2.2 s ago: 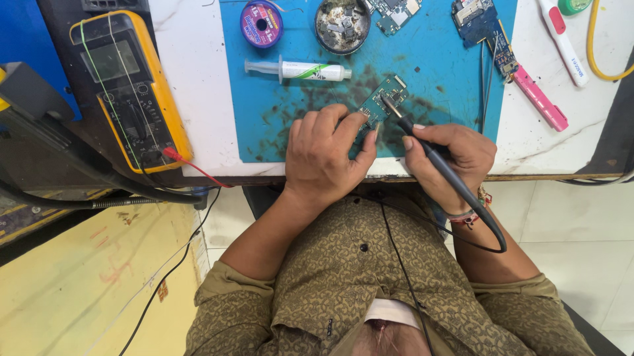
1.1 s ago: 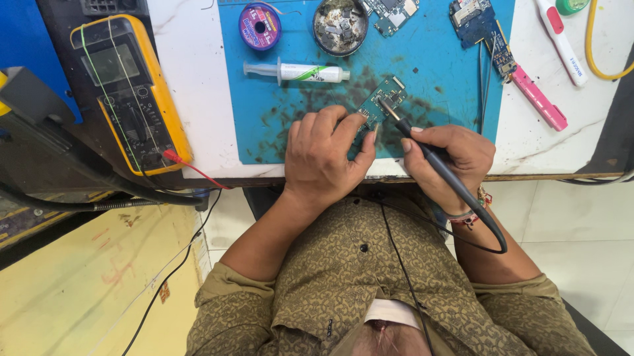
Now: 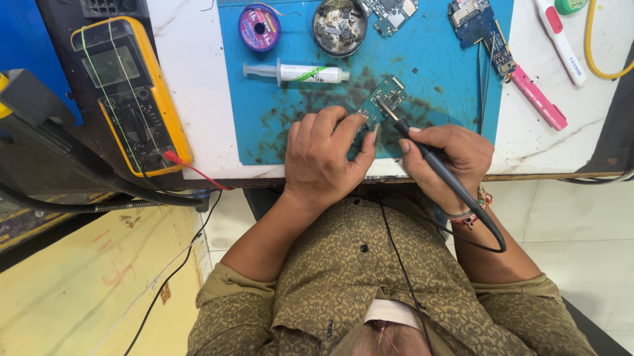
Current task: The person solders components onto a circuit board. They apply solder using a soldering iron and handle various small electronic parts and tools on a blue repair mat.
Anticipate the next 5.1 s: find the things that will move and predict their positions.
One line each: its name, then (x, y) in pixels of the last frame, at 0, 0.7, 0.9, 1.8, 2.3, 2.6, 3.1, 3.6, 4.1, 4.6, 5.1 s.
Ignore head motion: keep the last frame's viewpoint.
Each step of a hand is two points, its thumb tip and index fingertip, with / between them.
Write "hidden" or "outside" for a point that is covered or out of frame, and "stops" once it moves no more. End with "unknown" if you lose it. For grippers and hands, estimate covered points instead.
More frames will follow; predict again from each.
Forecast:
black soldering iron: (434, 161) (449, 157) (452, 156) (432, 168) (431, 167) (431, 167) (431, 168) (432, 168) (443, 160) (442, 168) (434, 175)
long green circuit board: (378, 105) (373, 109) (369, 113) (357, 100) (356, 100) (356, 100) (356, 100) (356, 100) (358, 104) (370, 96) (383, 97)
left hand: (369, 137)/(361, 118) (356, 142)/(359, 97) (346, 132)/(363, 92) (366, 144)/(361, 124) (365, 143)/(362, 123) (366, 143)/(363, 123) (365, 143)/(362, 123) (365, 143)/(362, 124) (378, 140)/(341, 101) (357, 147)/(359, 96) (360, 141)/(358, 117)
right hand: (407, 140)/(417, 130) (428, 136)/(439, 126) (433, 136)/(444, 127) (403, 145)/(415, 140) (403, 146)/(415, 140) (402, 146)/(414, 140) (402, 146)/(414, 139) (403, 145)/(415, 140) (423, 140)/(436, 129) (416, 145)/(425, 138) (407, 151)/(418, 147)

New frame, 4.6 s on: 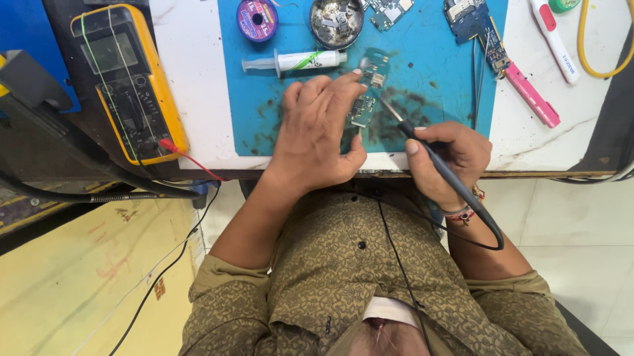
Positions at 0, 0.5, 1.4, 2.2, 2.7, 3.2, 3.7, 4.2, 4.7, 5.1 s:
long green circuit board: (369, 88) (381, 89) (378, 82) stops
left hand: (355, 139)/(358, 87) (358, 133)/(356, 109) (362, 134)/(360, 115) stops
right hand: (413, 138)/(422, 132) (405, 144)/(415, 140) stops

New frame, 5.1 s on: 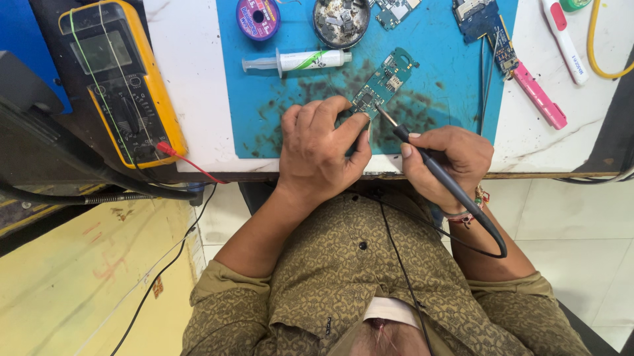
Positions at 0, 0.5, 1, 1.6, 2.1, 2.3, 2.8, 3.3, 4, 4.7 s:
black soldering iron: (435, 168) (437, 169) (438, 171) (438, 170) (437, 170) (438, 169) (449, 168) (437, 170) stops
long green circuit board: (383, 83) (384, 84) (383, 84) (383, 84) (384, 83) (384, 83) (389, 96) (381, 110) stops
left hand: (365, 137)/(362, 118) (366, 136)/(363, 117) (366, 137)/(364, 117) (367, 137)/(364, 117) (367, 137)/(364, 117) (366, 136)/(365, 116) (353, 127)/(362, 96) (348, 128)/(353, 106) (361, 142)/(358, 121) (362, 142)/(359, 121)
right hand: (406, 143)/(418, 139) (407, 143)/(419, 138) (408, 144)/(420, 139) (409, 143)/(420, 140) (408, 143)/(419, 139) (408, 144)/(419, 139) (427, 143)/(436, 138) (407, 147)/(420, 142) (400, 150)/(412, 144) (400, 149)/(413, 142)

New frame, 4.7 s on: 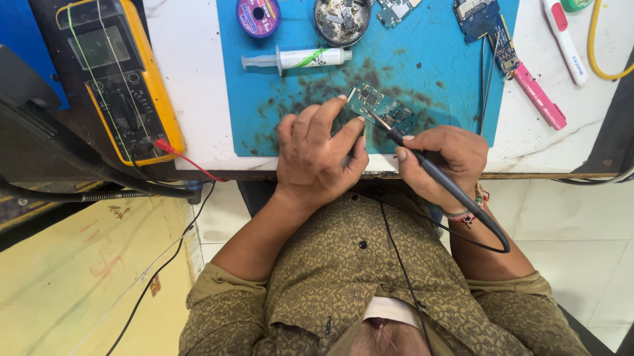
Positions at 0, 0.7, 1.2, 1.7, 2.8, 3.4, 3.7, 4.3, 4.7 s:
black soldering iron: (433, 170) (433, 170) (433, 170) (433, 171) (420, 166) (446, 161) (438, 164) stops
left hand: (362, 140)/(359, 120) (361, 140)/(358, 120) (361, 140)/(358, 120) (361, 139)/(358, 121) (360, 136)/(356, 100) (375, 144)/(359, 96) (373, 143)/(360, 114) stops
right hand: (400, 148)/(413, 141) (400, 148)/(411, 141) (400, 149)/(411, 142) (399, 149)/(410, 142) (396, 161)/(403, 132) (418, 135)/(429, 127) (406, 140)/(417, 131) stops

